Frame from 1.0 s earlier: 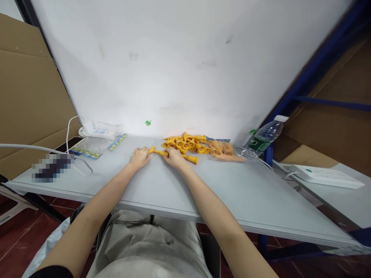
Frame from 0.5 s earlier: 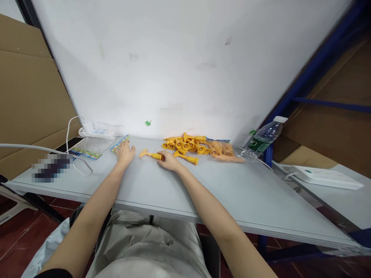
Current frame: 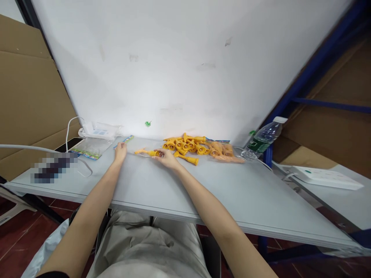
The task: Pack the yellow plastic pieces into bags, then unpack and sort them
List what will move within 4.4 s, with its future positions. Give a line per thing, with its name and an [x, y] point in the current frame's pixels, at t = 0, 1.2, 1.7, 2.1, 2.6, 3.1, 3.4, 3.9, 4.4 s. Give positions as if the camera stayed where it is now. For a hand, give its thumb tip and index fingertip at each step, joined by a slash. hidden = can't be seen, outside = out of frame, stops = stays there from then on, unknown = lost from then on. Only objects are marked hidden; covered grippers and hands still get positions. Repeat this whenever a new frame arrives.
yellow plastic horn piece: [148, 153] [141, 149] [142, 149] [140, 149] [139, 151] [136, 154] stops
yellow plastic horn piece: [187, 159] [187, 159] [187, 159] [187, 159] [187, 159] [187, 159] [187, 159] [177, 155] [172, 150]
left hand: [125, 145]/[126, 143] [126, 147]/[120, 137] unknown
right hand: [152, 157]/[153, 152] [145, 155]/[146, 150] [148, 156]/[148, 151] [146, 155]/[146, 150] [144, 157]/[143, 151] [150, 154]/[149, 153] [183, 149]/[183, 150] [183, 157]/[182, 156] [175, 153]/[175, 153]

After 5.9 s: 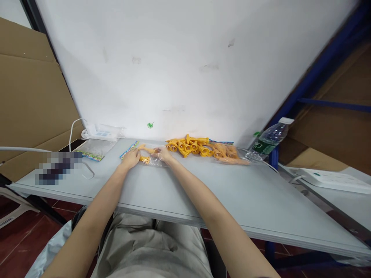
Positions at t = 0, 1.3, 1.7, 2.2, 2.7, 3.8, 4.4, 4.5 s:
yellow plastic horn piece: [149, 150] [142, 147] [142, 147] [141, 147] [143, 150] [144, 148] stops
yellow plastic horn piece: hidden hidden [167, 151] [166, 153] [164, 155] [151, 153] stops
right hand: [151, 155]/[152, 151] [181, 146]/[180, 141] [167, 153]/[163, 148] [174, 155]/[168, 153] [169, 157]/[169, 158] [159, 158]/[155, 155] [176, 153]/[172, 145] [178, 154]/[175, 146]

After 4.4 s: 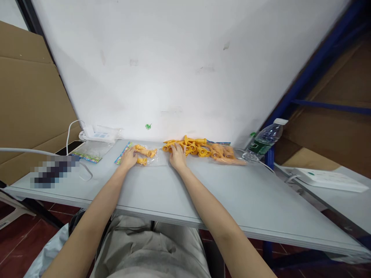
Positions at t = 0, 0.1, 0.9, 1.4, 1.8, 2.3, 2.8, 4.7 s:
yellow plastic horn piece: hidden hidden hidden [160, 150] [163, 153] [159, 152] [162, 158] [145, 153]
left hand: [135, 154]/[138, 151] [134, 153]/[137, 150] [132, 152]/[133, 148] [132, 152]/[133, 148] [135, 152]/[135, 148] [134, 152]/[135, 147] [134, 152]/[135, 148] [132, 146]/[136, 146]

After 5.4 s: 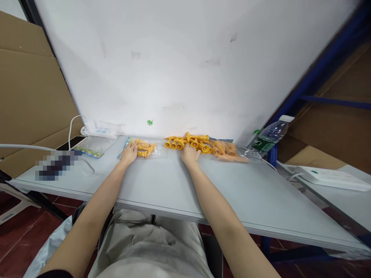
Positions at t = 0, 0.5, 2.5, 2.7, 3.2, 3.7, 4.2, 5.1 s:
clear plastic bag with colorful header: [142, 150] [142, 149] [148, 150] [147, 150] [146, 150] [146, 157] [147, 163] [157, 162]
yellow plastic horn piece: [185, 144] [180, 141] [158, 150] [151, 150] hidden hidden hidden hidden
left hand: [135, 146]/[136, 143] [136, 146]/[136, 143] [137, 141]/[139, 140] [137, 143]/[138, 141] [136, 147]/[138, 142] [136, 146]/[137, 147] [137, 145]/[136, 154] [146, 143]/[143, 145]
right hand: [186, 150]/[185, 147] [179, 138]/[178, 142] [161, 150]/[166, 152] [155, 153]/[162, 157] [159, 146]/[159, 153] [170, 146]/[170, 150] [164, 149]/[167, 152] [170, 147]/[172, 146]

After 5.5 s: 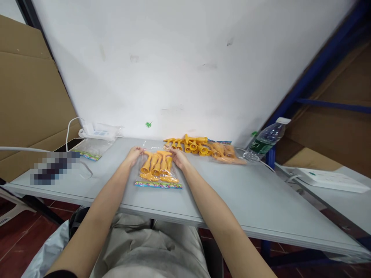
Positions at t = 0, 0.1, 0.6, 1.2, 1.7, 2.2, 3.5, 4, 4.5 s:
clear plastic bag with colorful header: [158, 168] [158, 167] [158, 169] [158, 171] [157, 172] [157, 173] [184, 139] hidden hidden
left hand: [144, 150]/[142, 150] [144, 149]/[142, 150] [147, 150]/[144, 149] [144, 153]/[143, 152] [148, 151]/[144, 149] [149, 150]/[145, 148] [138, 145]/[136, 144] [139, 148]/[138, 145] [139, 149]/[138, 146]
right hand: [169, 149]/[171, 149] [169, 149]/[171, 149] [169, 150]/[171, 150] [171, 153]/[174, 152] [171, 151]/[169, 146] [171, 151]/[171, 155] [197, 137]/[195, 138] unknown

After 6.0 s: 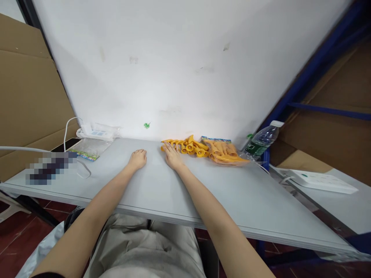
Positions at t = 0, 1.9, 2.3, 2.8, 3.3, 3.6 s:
clear plastic bag with colorful header: [89, 148] [141, 145] [140, 146] [136, 145] [133, 145] [133, 144]
yellow plastic horn piece: [165, 145] [165, 145] [165, 145] [165, 148] [167, 143] [159, 154]
left hand: [145, 156]/[147, 153] [135, 153]/[140, 151] [141, 153]/[141, 152] [135, 154]/[135, 149] [133, 154]/[136, 151] [131, 153]/[134, 150]
right hand: [168, 155]/[162, 146] [167, 155]/[162, 147] [168, 155]/[164, 147] [164, 153]/[166, 149] [169, 148]/[170, 145] [165, 156]/[164, 152]

